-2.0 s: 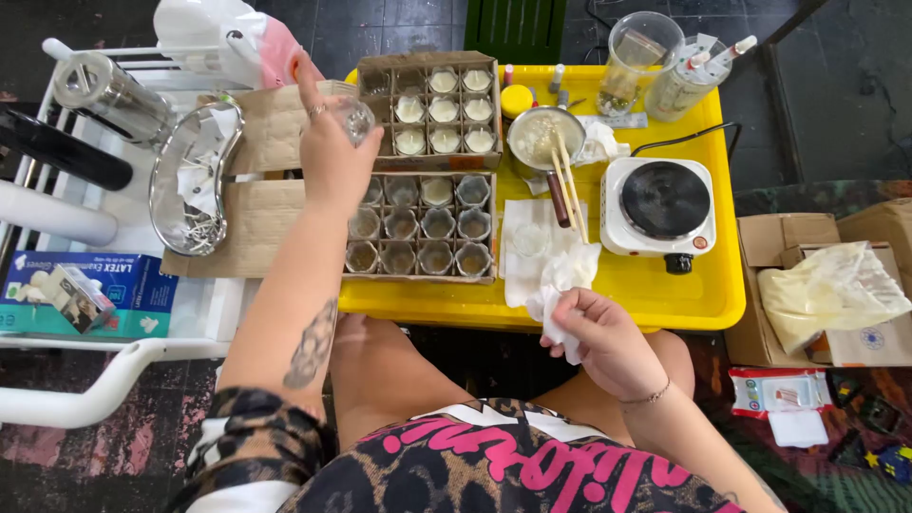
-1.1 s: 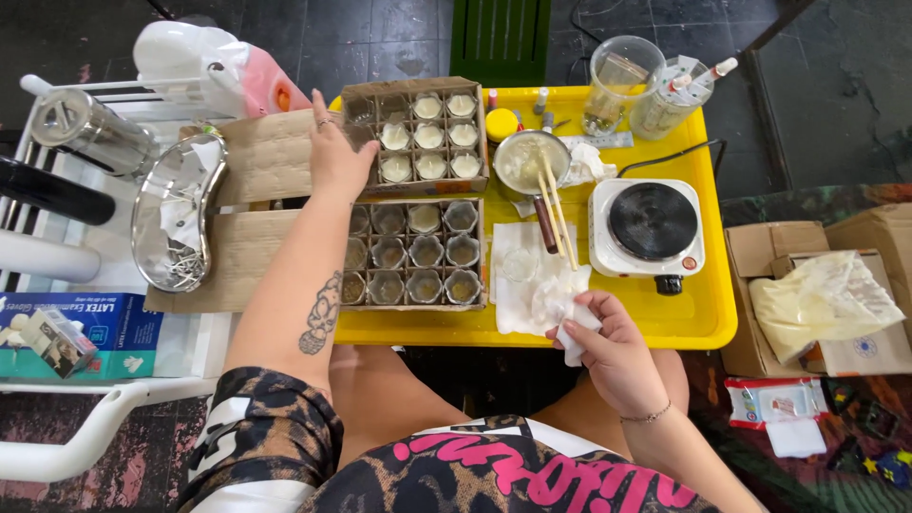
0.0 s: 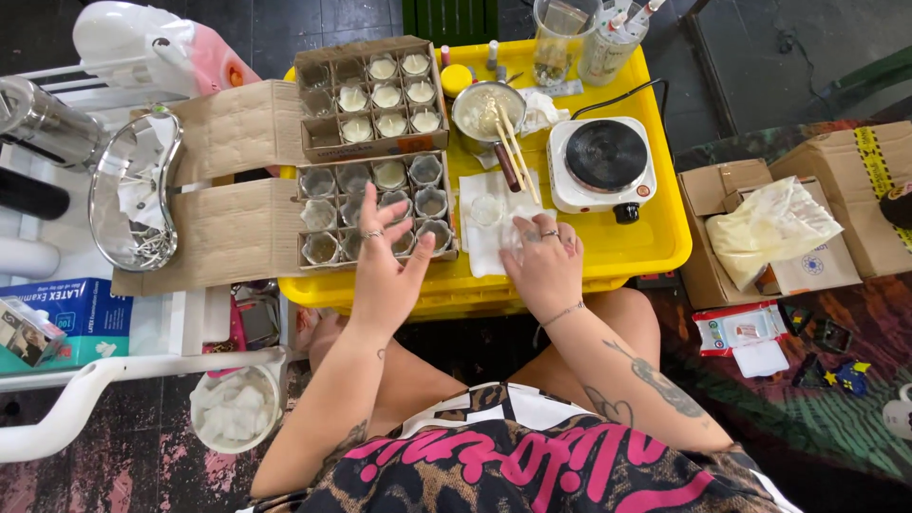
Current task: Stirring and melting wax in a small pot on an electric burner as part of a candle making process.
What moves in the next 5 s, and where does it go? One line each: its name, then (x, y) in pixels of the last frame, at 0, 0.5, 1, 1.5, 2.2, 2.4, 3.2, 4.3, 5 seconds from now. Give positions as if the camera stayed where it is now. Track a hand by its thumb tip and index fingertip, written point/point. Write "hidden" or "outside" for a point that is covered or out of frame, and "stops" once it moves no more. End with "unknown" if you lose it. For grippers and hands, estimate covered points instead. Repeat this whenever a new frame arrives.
crumpled white tissue: (519, 237) (563, 235) (496, 282) (308, 357) hidden hidden hidden hidden hidden
stained crumpled white tissue: (520, 228) (550, 230) (494, 291) (293, 367) hidden hidden hidden hidden hidden
left hand: (432, 238)/(368, 186) (477, 260)/(465, 223) (494, 309)/(484, 258) (313, 369)/(305, 356) (308, 388)/(310, 381) (300, 381)/(303, 378) (290, 231)/(277, 209) (274, 204)/(271, 197) (255, 202)/(268, 192)
right hand: (505, 251)/(515, 221) (559, 247)/(567, 225) (517, 280)/(511, 274) (346, 363)/(328, 338) (356, 340)/(345, 315) (358, 340)/(348, 317) (503, 272)/(497, 256) (542, 264)/(536, 255) (549, 274)/(541, 264)

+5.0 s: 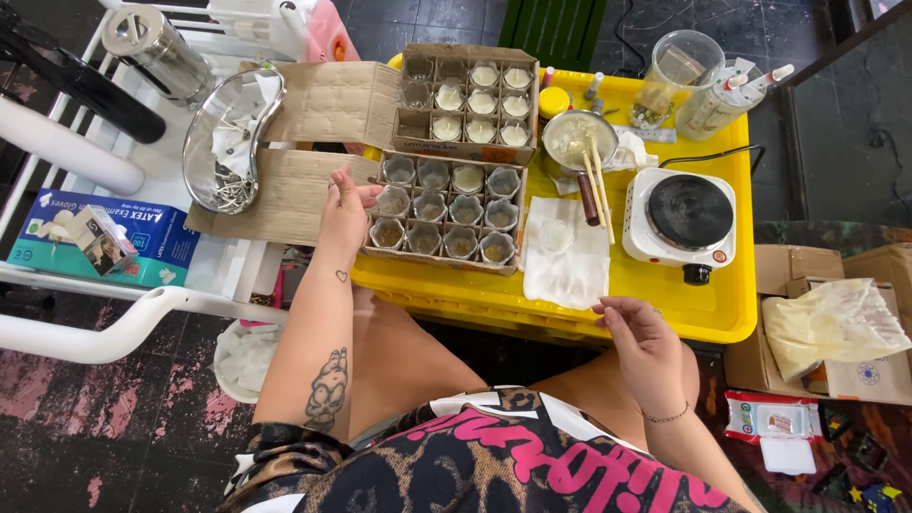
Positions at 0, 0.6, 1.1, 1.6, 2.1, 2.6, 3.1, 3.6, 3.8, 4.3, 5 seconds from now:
small faceted glass with wax residue: (392, 201) (392, 201) (392, 201) (395, 197) (378, 186) (563, 278) (577, 275) stops
small cloudy faceted glass: (554, 237) (554, 237) (554, 237) (554, 237) (554, 237) (554, 237) (554, 237) (554, 237) (568, 231) stops
left hand: (338, 173)/(345, 164) (341, 169)/(349, 168) (401, 212)/(347, 149) (404, 214)/(349, 143) (390, 197)/(323, 135) (567, 301)/(557, 216) (579, 296)/(572, 223) (540, 262)/(547, 193) (546, 261)/(549, 198) (541, 244)/(567, 190) (539, 248)/(570, 192)
right hand: (609, 316)/(603, 304) (607, 319)/(601, 306) (612, 319)/(606, 309) (615, 322)/(608, 311) (627, 320)/(620, 310) (640, 323)/(635, 311) (645, 328)/(642, 316) (643, 323)/(639, 311) (648, 329)/(645, 318) (645, 328)/(643, 317) (641, 327)/(639, 316)

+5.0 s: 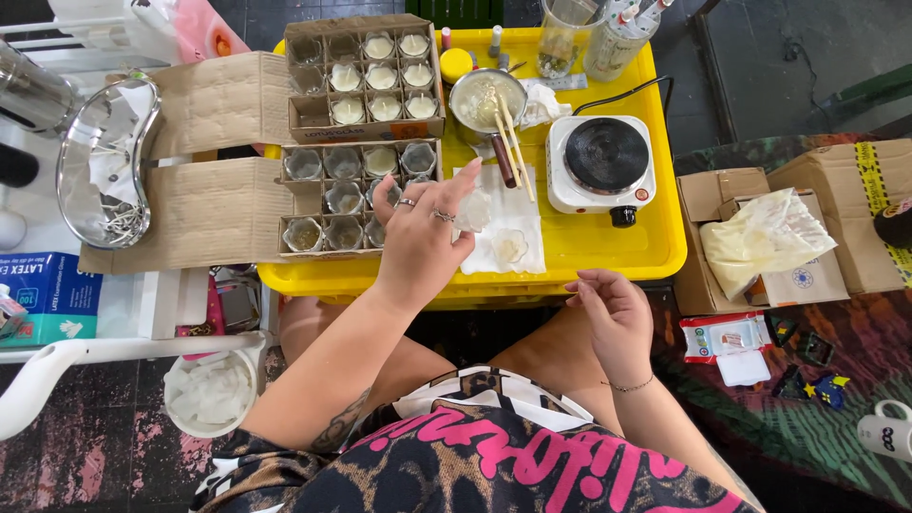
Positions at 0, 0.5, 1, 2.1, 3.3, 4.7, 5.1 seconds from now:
small cloudy faceted glass: (470, 211) (441, 221) (431, 229) (438, 225) (477, 213) hidden hidden
pair of wooden chopsticks: (513, 145) (513, 145) (505, 154) (521, 100) (518, 105) stops
left hand: (465, 229)/(477, 168) (448, 247)/(408, 174) (438, 253)/(408, 184) (444, 249)/(427, 188) (483, 225)/(479, 158) (505, 169)/(504, 178) (501, 171)/(498, 180)
right hand: (584, 287)/(580, 277) (551, 278)/(560, 250) (513, 215)/(515, 170) (522, 104)/(536, 96) (529, 105)/(522, 110) (544, 99)/(530, 103) (546, 104)/(533, 108)

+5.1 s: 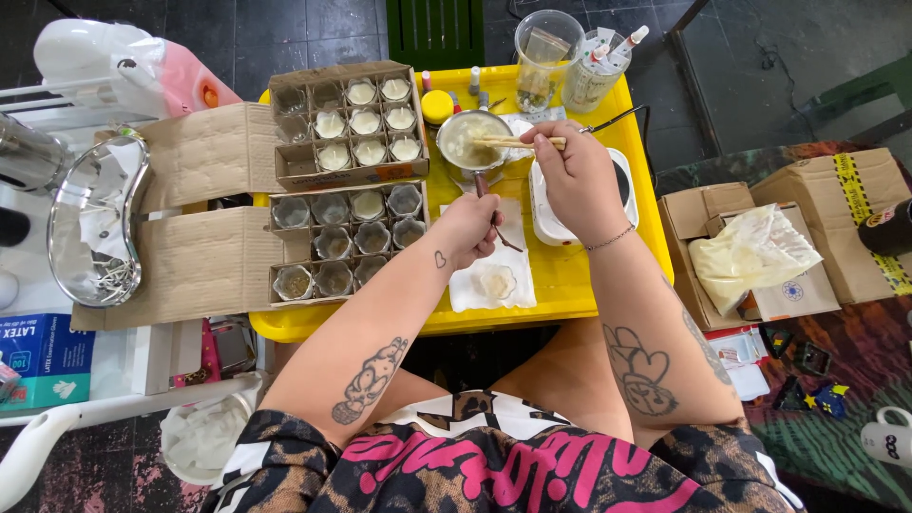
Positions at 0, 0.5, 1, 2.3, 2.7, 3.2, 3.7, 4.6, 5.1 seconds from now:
pair of wooden chopsticks: (517, 141) (539, 139) (649, 155) (676, 187) (662, 158) (649, 167) (684, 151) (621, 102) (691, 138)
small metal pot with wooden handle: (475, 143) (487, 141) (563, 155) (600, 169) stops
left hand: (497, 200)/(495, 209) (500, 211)/(495, 223) (568, 231)/(563, 246) (626, 244)/(622, 258) (633, 246)/(630, 257) (641, 239)/(636, 255) (643, 231)/(640, 252) (635, 235)/(636, 250) (635, 233)/(641, 245)
right hand: (538, 141)/(525, 143) (564, 141)/(550, 142) (689, 153)/(669, 151) (708, 181)/(696, 187) (695, 150)/(687, 159) (680, 149)/(668, 158) (717, 119)/(706, 141) (640, 67)/(635, 80) (728, 97)/(713, 125)

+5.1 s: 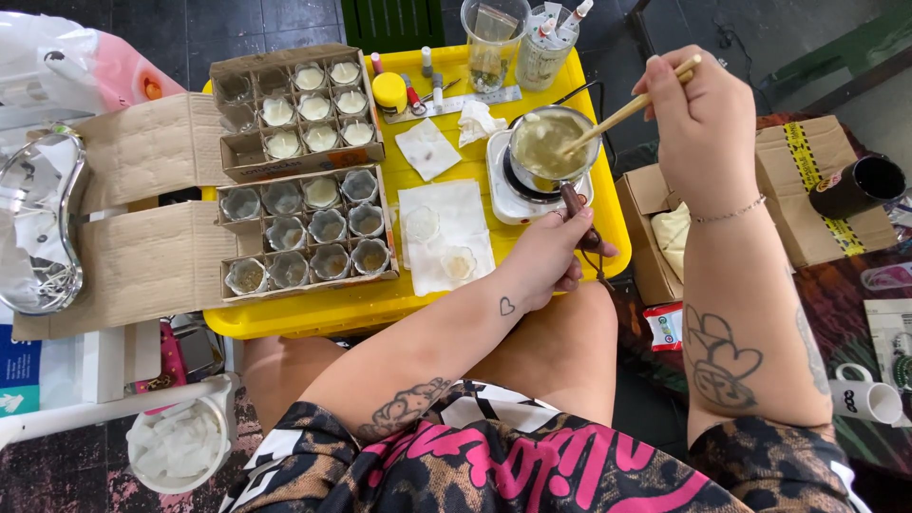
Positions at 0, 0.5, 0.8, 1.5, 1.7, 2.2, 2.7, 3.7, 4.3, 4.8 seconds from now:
pair of wooden chopsticks: (630, 108) (668, 163) (677, 183) (637, 176) stops
left hand: (587, 209)/(594, 220) (583, 225)/(595, 247) (547, 264)/(567, 273) (521, 293)/(536, 296) (524, 295)/(540, 299) (521, 295)/(535, 298) (521, 295)/(535, 298) (520, 297)/(534, 298) stops
right hand: (657, 63)/(648, 93) (678, 133)/(665, 130) (646, 162)/(650, 147) (572, 222)/(587, 229) (572, 221)/(583, 228) (563, 228)/(585, 225) (587, 223)/(597, 231) (570, 225)/(590, 221) (563, 229)/(588, 214) (563, 225)/(624, 186)

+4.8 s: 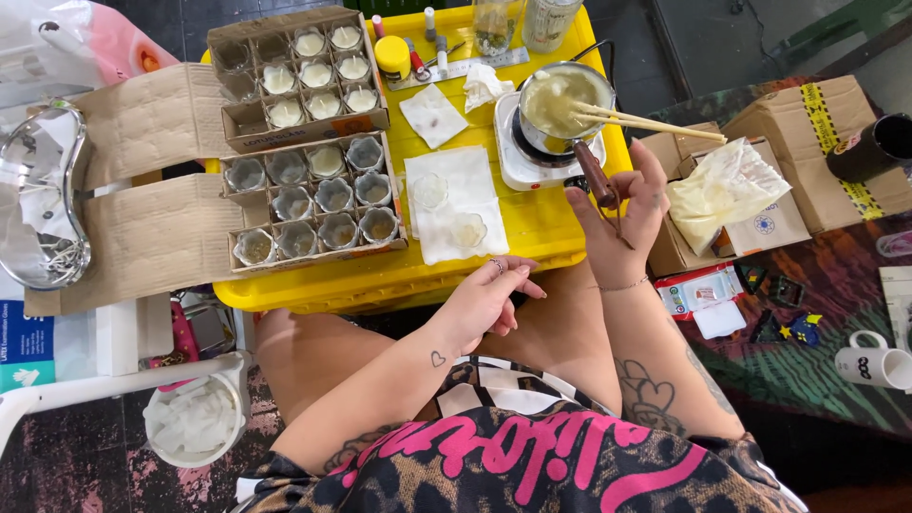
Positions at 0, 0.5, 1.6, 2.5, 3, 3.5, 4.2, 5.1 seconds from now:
pair of wooden chopsticks: (647, 121) (647, 121) (647, 121) (657, 55) (704, 22) (662, 40) (655, 37) outside
left hand: (519, 269)/(533, 270) (514, 271)/(527, 273) (517, 276)/(530, 279) (583, 246)/(593, 251) (639, 158)/(648, 174) (655, 156)/(659, 168) (643, 156)/(650, 167) (636, 160)/(639, 175)
right hand: (569, 190)/(632, 147) (630, 167)/(637, 155) (643, 165)/(670, 131) (691, 36)/(674, 38) (619, 68)/(623, 61) (591, 83)/(588, 73) (605, 62)/(599, 53) (571, 13)/(572, 6)

